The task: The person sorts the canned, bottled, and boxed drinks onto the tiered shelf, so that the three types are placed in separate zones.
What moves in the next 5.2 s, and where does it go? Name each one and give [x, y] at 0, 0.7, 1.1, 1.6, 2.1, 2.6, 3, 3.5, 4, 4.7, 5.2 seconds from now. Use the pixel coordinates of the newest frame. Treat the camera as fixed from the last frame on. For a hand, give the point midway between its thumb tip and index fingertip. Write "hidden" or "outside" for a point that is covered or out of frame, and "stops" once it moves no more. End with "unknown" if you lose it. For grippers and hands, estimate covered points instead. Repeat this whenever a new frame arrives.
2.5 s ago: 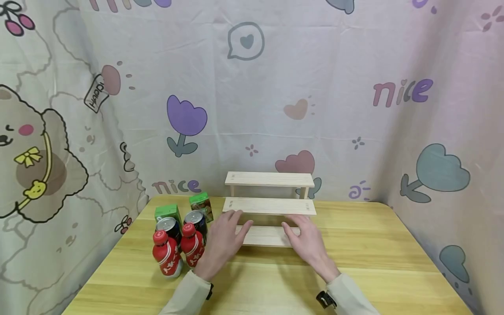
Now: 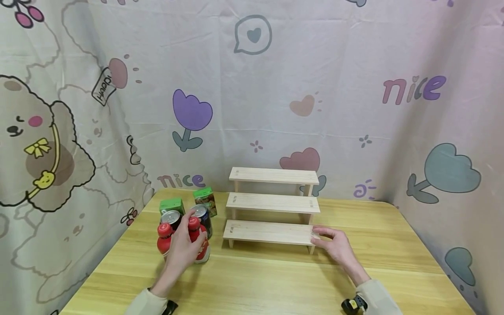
red and white bottle: [198, 239] [201, 240] [204, 238] [208, 225] [221, 213] [229, 197] [236, 189] [248, 171] [265, 158] [277, 155] [276, 156]
left hand: [193, 223] [196, 232] [200, 228] [205, 213] [218, 204] [226, 187] [232, 176] [246, 159] [264, 146] [278, 144] [278, 144]

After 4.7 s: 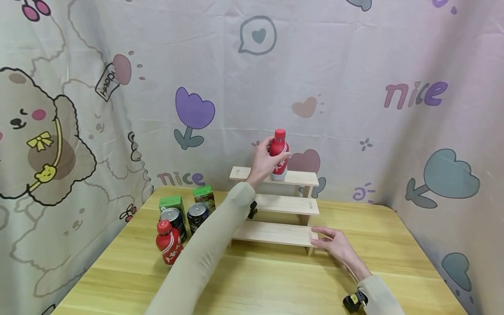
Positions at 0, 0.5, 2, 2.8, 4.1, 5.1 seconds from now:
left hand: [280, 144] [279, 144] [279, 148] [273, 147] [240, 167] [209, 179]

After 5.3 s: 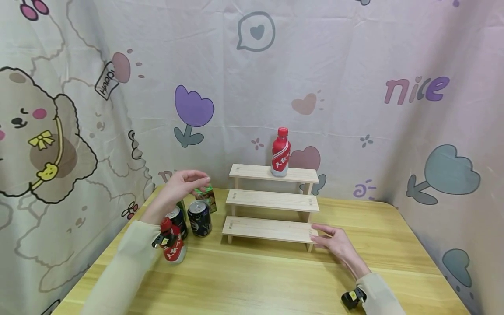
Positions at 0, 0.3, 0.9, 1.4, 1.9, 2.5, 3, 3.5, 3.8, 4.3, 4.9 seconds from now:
red and white bottle: [173, 243] [173, 243] [173, 243] [173, 243] [173, 243] [173, 243] [171, 241] [171, 241] [171, 235] [174, 223] [185, 207]
left hand: [203, 179] [194, 184] [178, 195] [171, 205] [166, 219] [161, 232] [163, 237] [165, 239] [163, 229] [168, 217] [178, 196]

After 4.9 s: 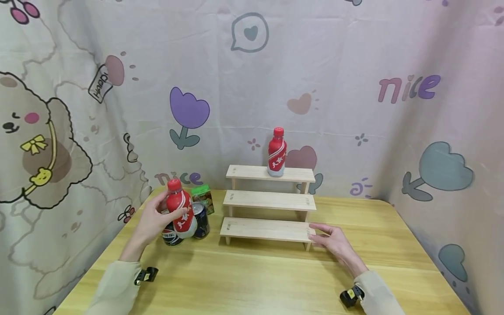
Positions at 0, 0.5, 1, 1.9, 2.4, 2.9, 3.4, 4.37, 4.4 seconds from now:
red and white bottle: [181, 209] [196, 197] [206, 187] [226, 171] [236, 161] [246, 155] [251, 153] [258, 151] [258, 151]
left hand: [175, 198] [189, 184] [201, 177] [220, 162] [231, 151] [241, 146] [248, 143] [253, 142] [253, 142]

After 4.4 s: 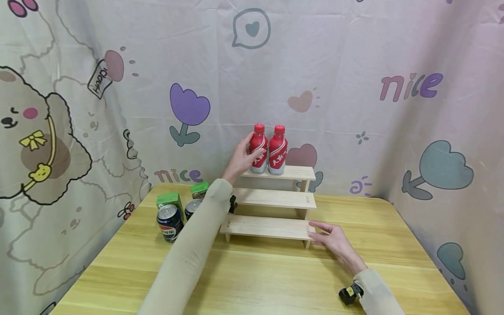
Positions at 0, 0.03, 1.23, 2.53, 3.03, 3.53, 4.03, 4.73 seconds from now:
left hand: [254, 139] [254, 139] [255, 140] [231, 159] [219, 172] [207, 180] [193, 187] [168, 193]

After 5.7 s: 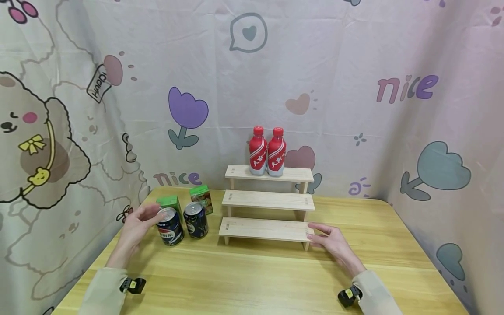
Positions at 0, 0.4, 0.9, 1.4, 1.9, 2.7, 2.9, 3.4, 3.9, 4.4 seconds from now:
dark Pepsi can: [169, 227] [170, 227] [170, 226] [168, 226] [162, 224] [166, 204] [170, 202] [182, 197] [199, 193] [213, 193]
left hand: [154, 210] [159, 217] [161, 220] [159, 219] [155, 211] [158, 192] [163, 189] [175, 183] [191, 179] [208, 180]

